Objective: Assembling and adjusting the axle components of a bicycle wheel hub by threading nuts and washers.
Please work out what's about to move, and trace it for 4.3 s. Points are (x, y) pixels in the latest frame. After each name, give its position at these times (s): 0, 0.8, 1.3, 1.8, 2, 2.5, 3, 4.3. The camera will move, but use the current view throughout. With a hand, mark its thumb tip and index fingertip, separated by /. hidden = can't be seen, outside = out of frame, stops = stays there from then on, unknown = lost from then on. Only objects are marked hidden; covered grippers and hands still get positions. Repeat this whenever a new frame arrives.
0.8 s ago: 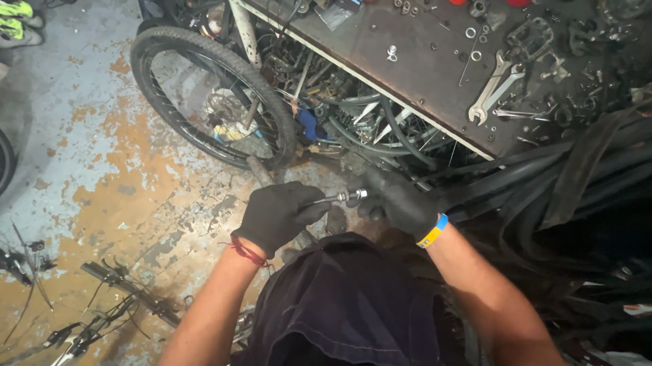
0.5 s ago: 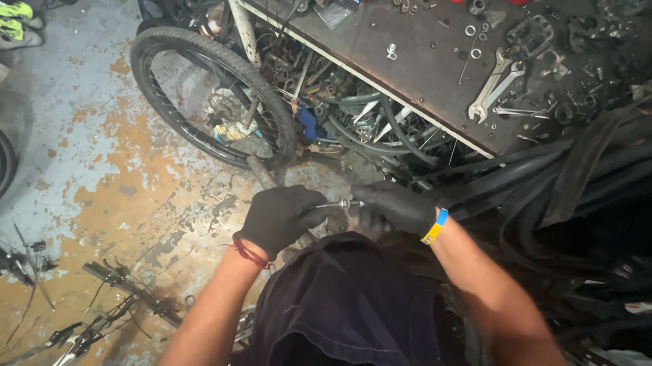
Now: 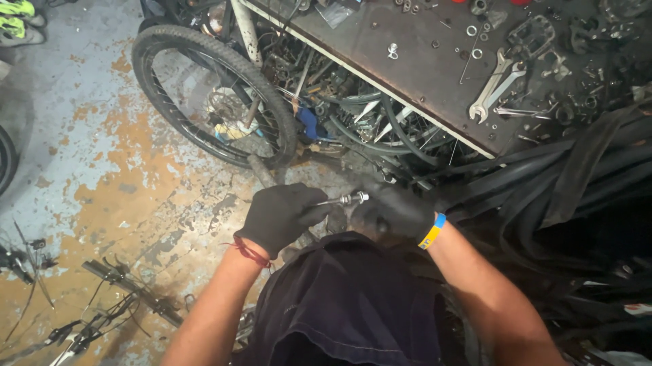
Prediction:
steel hub axle with cones: (330, 201) (323, 199) (329, 196) (330, 196) (327, 202) (298, 223) (286, 238) (299, 237)
small silver axle nut: (365, 196) (402, 112) (421, 70) (426, 70) stops
silver tabbed washer: (361, 197) (398, 111) (416, 68) stops
left hand: (331, 211)/(323, 197) (332, 202)/(324, 196) (335, 201)/(331, 198) (333, 200)/(329, 198) (330, 210)/(325, 196) (286, 255)/(271, 212) (279, 249)/(271, 230) (283, 249)/(277, 245)
right hand: (358, 180)/(351, 197) (389, 135)/(395, 121) (412, 73)/(415, 58) (432, 77)/(450, 56) (409, 126)/(416, 114) (330, 204)/(329, 219) (308, 215)/(304, 222) (327, 242)/(318, 219)

